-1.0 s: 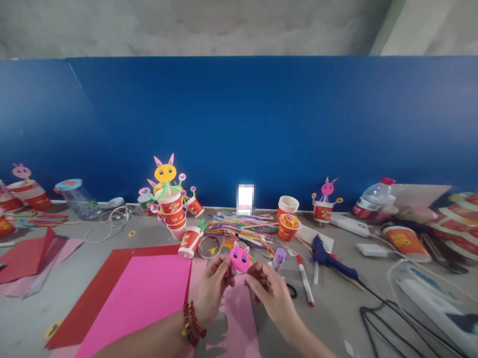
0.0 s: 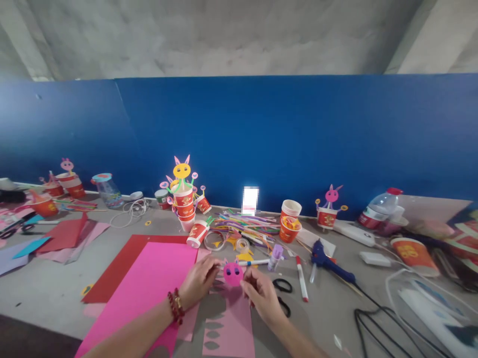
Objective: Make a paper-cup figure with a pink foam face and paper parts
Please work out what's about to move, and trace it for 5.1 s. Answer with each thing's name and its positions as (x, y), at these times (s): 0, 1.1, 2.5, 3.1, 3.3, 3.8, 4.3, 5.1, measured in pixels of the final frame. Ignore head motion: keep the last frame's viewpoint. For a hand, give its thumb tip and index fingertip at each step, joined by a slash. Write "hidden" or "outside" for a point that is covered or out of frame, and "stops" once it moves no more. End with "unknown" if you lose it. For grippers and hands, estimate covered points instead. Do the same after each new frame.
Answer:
pink foam bunny face: (233, 274) (237, 271) (234, 279) (238, 270) (238, 269) (240, 269) (229, 266) (226, 268)
red paper cup with green pipe cleaners: (198, 234) (198, 234) (206, 245) (200, 233) (195, 232) stops
left hand: (220, 268)/(222, 271) (198, 242)/(192, 228) (208, 251)/(203, 234) (207, 251)/(209, 244) (215, 262)/(215, 268) (217, 265)/(215, 273) (222, 273)/(223, 276) (223, 272)/(220, 278)
right hand: (241, 281)/(246, 288) (245, 275)/(249, 285) (251, 285)/(243, 279) (252, 281)/(248, 287) (251, 282)/(248, 289) (249, 277)/(254, 285) (236, 270)/(240, 281) (229, 273)/(233, 280)

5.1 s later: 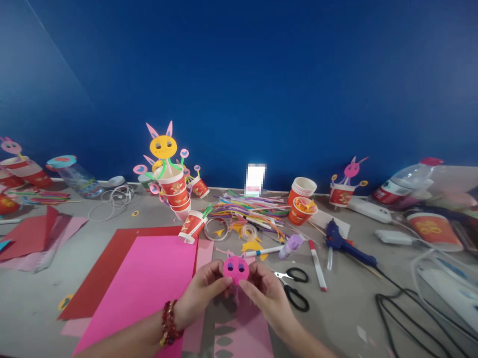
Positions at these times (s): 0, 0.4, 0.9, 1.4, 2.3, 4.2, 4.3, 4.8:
pink foam bunny face: (236, 270) (234, 267) (234, 268) (233, 266) (236, 271) (239, 279) (239, 279) (222, 255)
right hand: (241, 278)/(245, 282) (264, 260)/(264, 275) (273, 259)/(278, 283) (260, 261)/(266, 280) (247, 271)/(251, 282) (249, 279)/(247, 284) (252, 280)/(249, 285) (270, 259)/(270, 261)

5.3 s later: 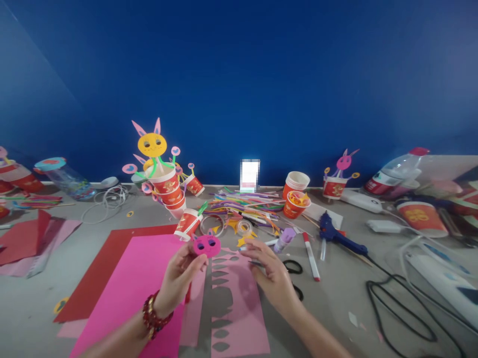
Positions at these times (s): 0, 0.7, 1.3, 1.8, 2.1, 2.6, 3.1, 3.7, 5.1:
pink foam bunny face: (207, 247) (234, 303) (234, 267) (241, 284) (241, 287) (243, 290) stops
roll of white double-sided tape: (212, 225) (212, 225) (212, 225) (212, 225) (212, 225) (212, 225) (221, 225) (232, 226) (248, 265)
left hand: (204, 256)/(204, 254) (227, 307)/(230, 316) (226, 269)/(220, 272) (217, 259)/(206, 275) (215, 259)/(204, 276) (205, 250)/(199, 269) unknown
right hand: (249, 261)/(243, 259) (236, 304)/(226, 296) (245, 268)/(253, 279) (252, 283)/(257, 294) (257, 288)/(256, 297) (256, 277)/(251, 282) (258, 278)/(259, 290) (260, 275)/(256, 273) (263, 271)/(260, 271)

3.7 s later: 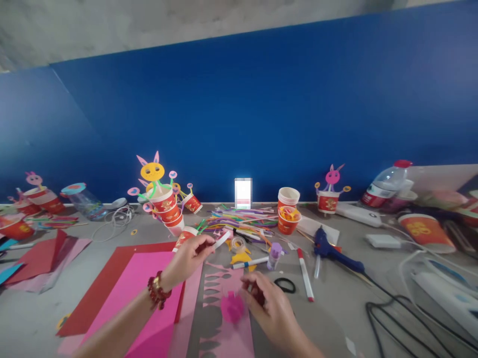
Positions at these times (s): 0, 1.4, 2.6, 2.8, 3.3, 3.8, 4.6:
roll of white double-sided tape: (221, 241) (233, 278) (233, 281) (232, 284) (227, 279) (225, 268) (224, 271)
left hand: (214, 247)/(216, 248) (217, 276)/(221, 274) (221, 297)/(230, 295) (222, 294)/(229, 300) (214, 277)/(216, 263) (224, 290)/(232, 289) (230, 291)/(234, 293)
right hand: (246, 289)/(242, 287) (248, 285)/(246, 285) (245, 277)/(237, 275) (242, 281)/(234, 272) (241, 292)/(238, 295) (237, 294)/(233, 299) (242, 288)/(240, 292)

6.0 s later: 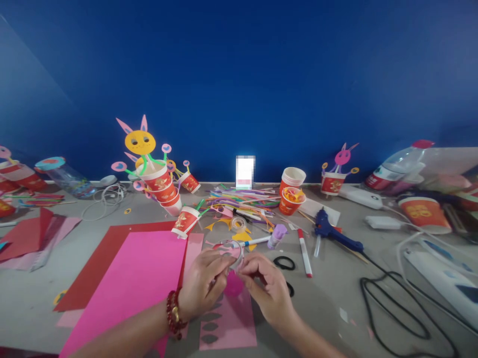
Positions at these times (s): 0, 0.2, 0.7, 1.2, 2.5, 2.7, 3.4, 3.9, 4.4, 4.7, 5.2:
pink foam bunny face: (234, 284) (234, 284) (234, 284) (234, 284) (234, 284) (234, 284) (234, 284) (230, 283) (229, 251) (234, 254) (232, 259)
roll of white double-sided tape: (229, 256) (229, 255) (213, 237) stops
small strip of white tape: hidden hidden (238, 273) (232, 284) (233, 283) (233, 283) (233, 283) (230, 281) hidden hidden hidden
left hand: (225, 271)/(239, 264) (219, 260)/(231, 256) (218, 250)/(223, 244) (218, 304)/(230, 295) (226, 317)/(232, 287) (224, 314)/(231, 288) (219, 304)/(229, 291) (229, 292)/(230, 282) (223, 248)/(220, 255) (230, 257)/(226, 261) (229, 260)/(226, 263)
right hand: (242, 272)/(243, 280) (246, 271)/(246, 279) (240, 271)/(239, 263) (241, 280)/(237, 274) (249, 300)/(235, 289) (255, 299)/(241, 288) (260, 304)/(240, 291) (247, 299)/(234, 290) (236, 264)/(237, 270) (241, 259)/(246, 270) (239, 265)/(242, 273)

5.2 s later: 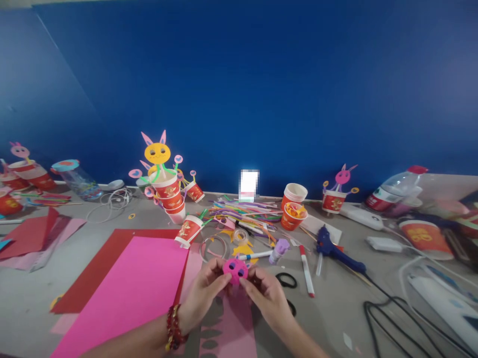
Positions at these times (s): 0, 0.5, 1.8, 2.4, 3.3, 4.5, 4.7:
pink foam bunny face: (235, 271) (240, 271) (244, 288) (238, 279) stops
left hand: (233, 271)/(229, 275) (217, 256)/(217, 270) (236, 286)/(229, 278) (233, 279)/(233, 283) (235, 283)/(237, 292) (232, 288)/(234, 298) (232, 289)/(234, 297)
right hand: (242, 278)/(245, 286) (246, 275)/(252, 288) (247, 291)/(236, 278) (243, 282)/(245, 289) (245, 284)/(238, 284) stops

